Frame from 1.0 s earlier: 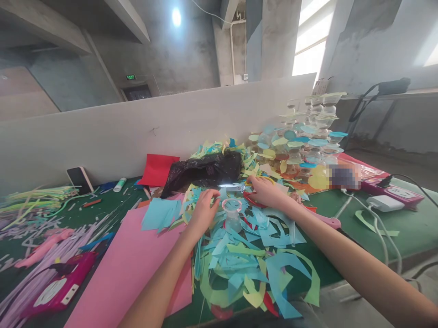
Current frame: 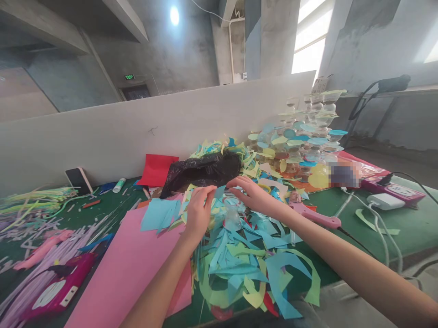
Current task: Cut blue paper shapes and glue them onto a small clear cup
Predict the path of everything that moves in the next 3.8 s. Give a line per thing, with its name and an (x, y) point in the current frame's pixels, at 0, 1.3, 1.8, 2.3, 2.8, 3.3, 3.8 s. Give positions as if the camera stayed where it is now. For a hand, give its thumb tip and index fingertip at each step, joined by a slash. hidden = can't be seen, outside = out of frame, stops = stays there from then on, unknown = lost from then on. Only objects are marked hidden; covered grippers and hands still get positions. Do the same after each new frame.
light blue paper square: (219, 192) (220, 194) (222, 193) (215, 185) (217, 186) (220, 187) (210, 184)
left hand: (213, 193)/(217, 189) (221, 198)/(211, 190) (219, 196)/(211, 186) (216, 194)/(218, 187) (228, 200)/(219, 184) (232, 203)/(223, 187) (225, 198)/(215, 184)
right hand: (231, 190)/(227, 191) (224, 211)/(217, 186) (233, 190)/(231, 193) (233, 186)/(231, 190) (233, 194)/(232, 200) (236, 193)/(237, 202) (269, 184)/(271, 188)

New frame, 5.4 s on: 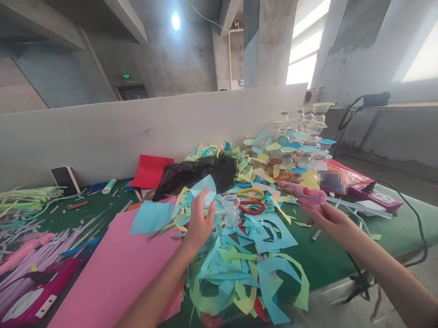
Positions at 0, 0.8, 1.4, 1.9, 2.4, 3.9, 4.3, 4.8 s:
pink hot glue gun: hidden (268, 205) (268, 205) (268, 205) (271, 210) (265, 196) (242, 192) (244, 192)

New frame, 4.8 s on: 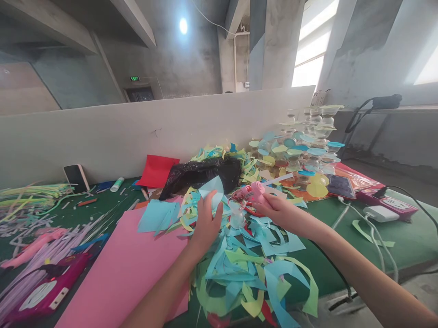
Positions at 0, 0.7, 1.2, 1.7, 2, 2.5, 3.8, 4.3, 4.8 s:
light blue paper square: (211, 190) (211, 190) (212, 191) (211, 191) (211, 191) (209, 189) (233, 197) stops
pink hot glue gun: (251, 193) (256, 192) (261, 190) (262, 190) (263, 191) (285, 199) (289, 221) stops
left hand: (221, 203)/(217, 192) (220, 203)/(217, 192) (222, 203)/(218, 192) (221, 203)/(217, 193) (220, 203)/(217, 193) (209, 198)/(213, 191) (220, 192)/(219, 190) (221, 195)/(223, 194) (221, 197)/(222, 195)
right hand: (253, 202)/(259, 212) (257, 201)/(262, 211) (262, 199)/(269, 208) (262, 199)/(269, 208) (262, 199)/(271, 209) (287, 206)/(286, 201) (243, 188)/(255, 197) (248, 193)/(260, 202) (247, 196)/(259, 203)

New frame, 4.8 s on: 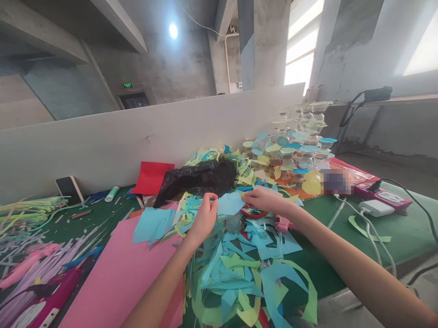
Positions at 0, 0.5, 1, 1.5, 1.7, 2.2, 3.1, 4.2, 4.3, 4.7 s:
left hand: (215, 201)/(217, 199) (216, 202)/(218, 202) (217, 202)/(219, 201) (217, 203)/(219, 202) (218, 203)/(219, 202) (220, 205)/(220, 204) (216, 198)/(224, 194) (222, 207)/(227, 200) (221, 207)/(227, 200) (215, 203)/(222, 196)
right hand: (242, 199)/(254, 205) (241, 200)/(252, 206) (239, 197)/(253, 203) (239, 199)/(251, 206) (238, 199)/(251, 207) (240, 197)/(253, 205) (237, 198)/(239, 196) (234, 208)/(244, 206) (234, 208)/(243, 206) (234, 204)/(244, 204)

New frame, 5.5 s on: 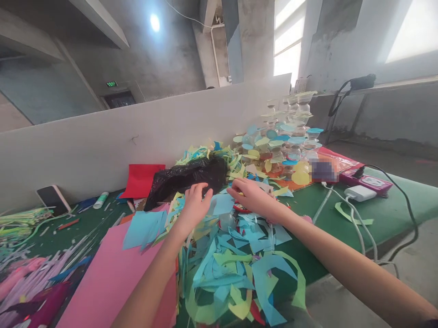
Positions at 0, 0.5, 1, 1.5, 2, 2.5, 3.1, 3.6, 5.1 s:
left hand: (210, 191)/(209, 187) (213, 191)/(213, 185) (216, 189)/(216, 185) (222, 182)/(220, 180) (242, 186)/(237, 174) (243, 189)/(240, 179) (241, 191)/(236, 180) (248, 198)/(243, 188) (246, 196)/(239, 186)
right hand: (229, 189)/(238, 196) (230, 189)/(237, 197) (230, 188)/(238, 196) (231, 186)/(239, 195) (239, 173)/(248, 185) (246, 166)/(249, 180) (246, 166)/(250, 180) (245, 167)/(249, 181) (244, 169)/(250, 183)

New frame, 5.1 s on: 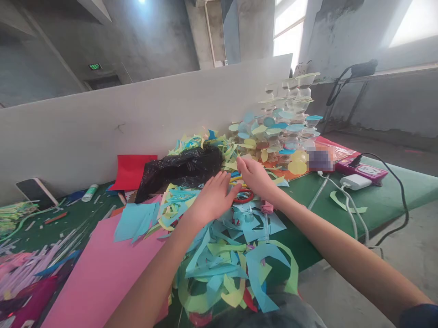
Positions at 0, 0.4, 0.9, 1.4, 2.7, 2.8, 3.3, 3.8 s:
light blue paper square: hidden hidden hidden hidden (220, 193) (219, 193) (205, 182) (192, 178)
small clear plastic cup: hidden hidden hidden hidden (220, 210) (219, 209) (212, 197) (205, 190)
left hand: (241, 186)/(234, 177) (241, 187)/(233, 178) (241, 186)/(234, 175) (242, 190)/(237, 185) (223, 215)/(223, 197) (222, 213)/(222, 197) (215, 200)/(214, 194) (207, 193)/(206, 190)
right hand: (238, 158)/(244, 174) (237, 158)/(244, 174) (237, 159)/(244, 174) (236, 160)/(244, 175) (236, 192)/(233, 190) (237, 193)/(234, 191) (233, 192)/(233, 189) (234, 188)/(228, 182)

